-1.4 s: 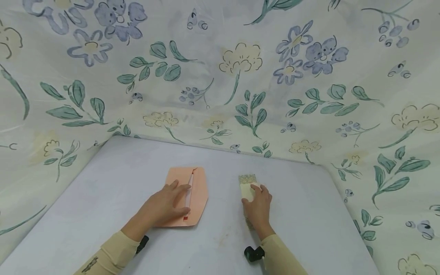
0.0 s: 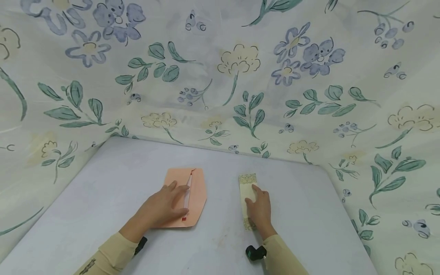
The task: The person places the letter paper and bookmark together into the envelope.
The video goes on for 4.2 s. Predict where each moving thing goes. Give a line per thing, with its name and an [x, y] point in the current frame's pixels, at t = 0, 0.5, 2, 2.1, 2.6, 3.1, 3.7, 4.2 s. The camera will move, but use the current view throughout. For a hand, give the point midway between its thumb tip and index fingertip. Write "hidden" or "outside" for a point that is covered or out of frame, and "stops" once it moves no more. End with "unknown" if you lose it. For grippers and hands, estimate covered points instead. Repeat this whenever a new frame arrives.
folded cream letter paper with patterned ends: [248, 200] [249, 201] [246, 200] [246, 200] [244, 200] [243, 200] [241, 199] [239, 200]

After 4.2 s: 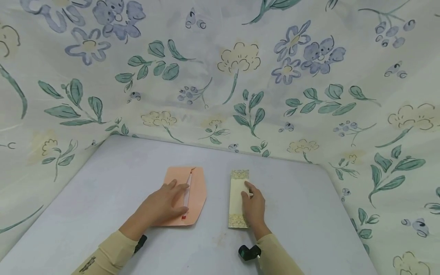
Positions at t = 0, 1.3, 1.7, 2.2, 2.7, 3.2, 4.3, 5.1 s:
folded cream letter paper with patterned ends: [239, 199] [234, 197] [232, 197] [231, 197] [228, 196] [226, 197] [219, 194] [215, 194]
right hand: [233, 186] [228, 184] [227, 185] [225, 184] [222, 183] [220, 184] [214, 182] [209, 181]

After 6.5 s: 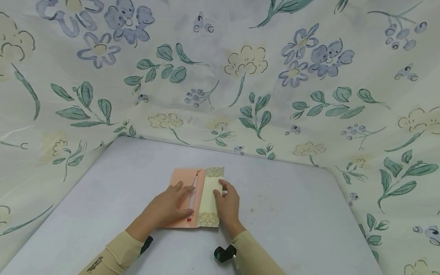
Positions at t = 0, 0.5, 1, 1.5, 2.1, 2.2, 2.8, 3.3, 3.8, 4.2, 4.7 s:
folded cream letter paper with patterned ends: [211, 197] [208, 198] [205, 197] [204, 197] [204, 197] [204, 197] [201, 198] [199, 198] [197, 198] [194, 198] [193, 198]
right hand: [207, 184] [203, 186] [200, 186] [200, 185] [202, 189] [201, 190] [197, 189] [194, 188] [193, 187] [188, 188] [187, 189]

